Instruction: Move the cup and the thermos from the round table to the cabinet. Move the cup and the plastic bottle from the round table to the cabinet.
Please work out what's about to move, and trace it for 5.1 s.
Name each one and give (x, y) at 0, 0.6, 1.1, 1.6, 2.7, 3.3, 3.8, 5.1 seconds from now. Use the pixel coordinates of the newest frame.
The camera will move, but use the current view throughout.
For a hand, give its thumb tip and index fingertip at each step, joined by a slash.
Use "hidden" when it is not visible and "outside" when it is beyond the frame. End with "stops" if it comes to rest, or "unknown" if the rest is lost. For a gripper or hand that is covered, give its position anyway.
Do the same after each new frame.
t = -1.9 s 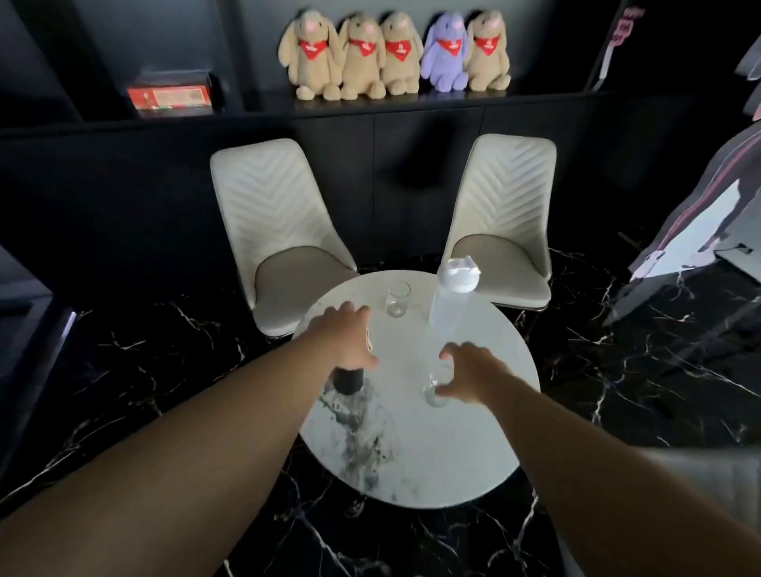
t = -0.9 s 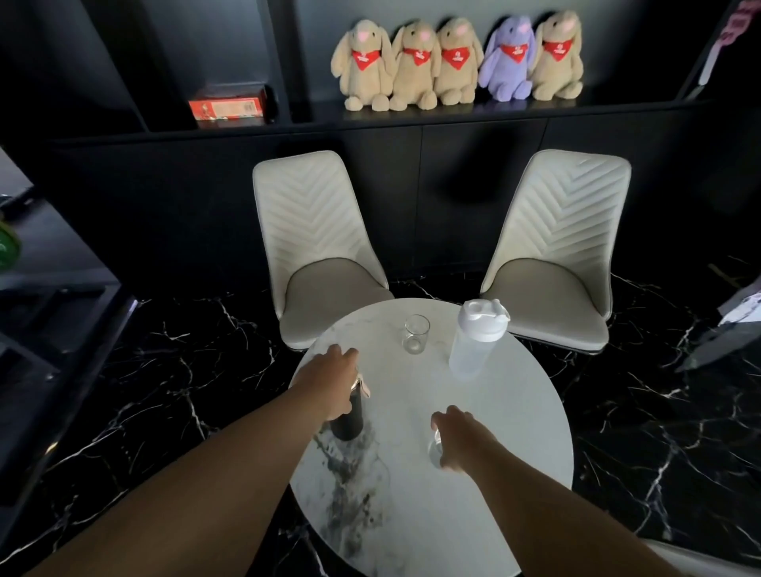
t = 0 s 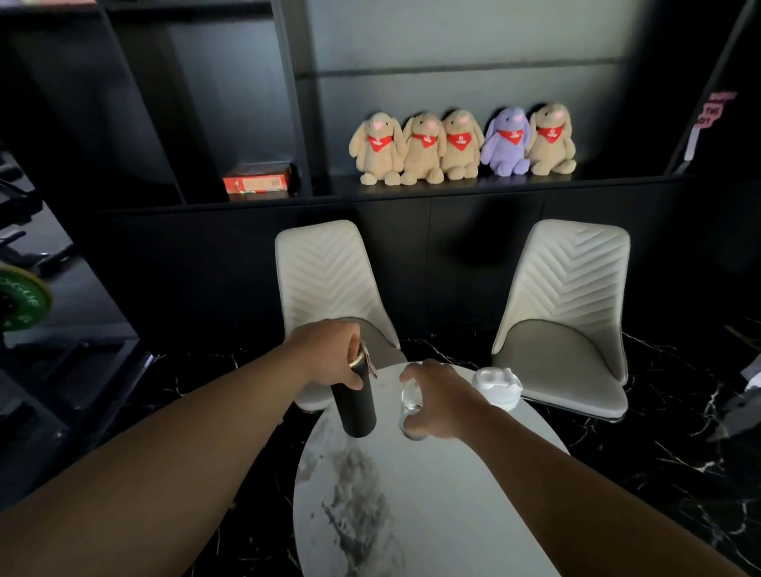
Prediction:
black thermos: (353, 397) (306, 342) (254, 294) (208, 281) (92, 204) (120, 186) (135, 193) hidden
clear glass cup: (413, 413) (306, 310) (250, 272) (203, 258) (102, 178) (127, 179) (137, 185) hidden
left hand: (359, 385)/(350, 353) (284, 313)/(282, 282) (226, 265)/(224, 241) (168, 249)/(165, 228) (72, 171)/(63, 161) (97, 160)/(93, 150) (109, 164)/(112, 150) (162, 148)/(167, 151)
right hand: (404, 422)/(400, 372) (291, 320)/(303, 275) (245, 277)/(259, 242) (189, 260)/(203, 233) (96, 178)/(102, 166) (126, 180)/(133, 170) (138, 186)/(145, 177) (167, 179)/(178, 180)

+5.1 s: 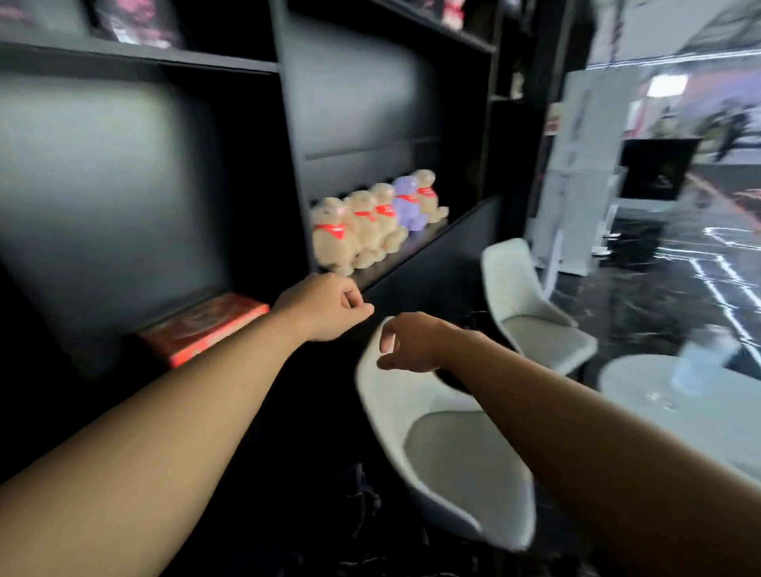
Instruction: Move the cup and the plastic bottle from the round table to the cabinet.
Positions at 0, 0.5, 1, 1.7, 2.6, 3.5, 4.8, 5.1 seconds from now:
clear glass cup: (658, 390) (658, 390) (658, 390) (658, 390) hidden (565, 308) outside outside
translucent plastic shaker bottle: (702, 360) (702, 360) (702, 360) (702, 360) (714, 363) (614, 299) (93, 420) (54, 420)
left hand: (374, 309)/(357, 315) (750, 341)/(718, 326) outside/(739, 333) (721, 385)/(691, 362) (683, 384)/(681, 379) (601, 292)/(587, 282) outside outside
right hand: (381, 362)/(388, 355) outside outside (720, 340)/(716, 318) (717, 357)/(709, 333) (614, 293)/(584, 263) (61, 423)/(29, 377) (17, 422)/outside

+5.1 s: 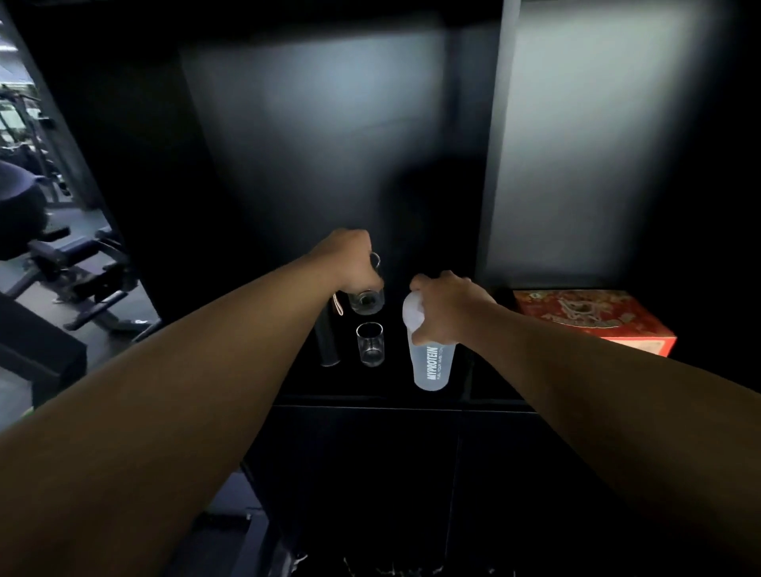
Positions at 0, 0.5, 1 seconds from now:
translucent plastic shaker bottle: (430, 349) (402, 320) (403, 317)
left hand: (375, 283)/(363, 263) (367, 286)/(366, 275) (385, 313)/(383, 299)
right hand: (414, 342)/(415, 291) (391, 320)/(404, 283) (393, 311)/(409, 277)

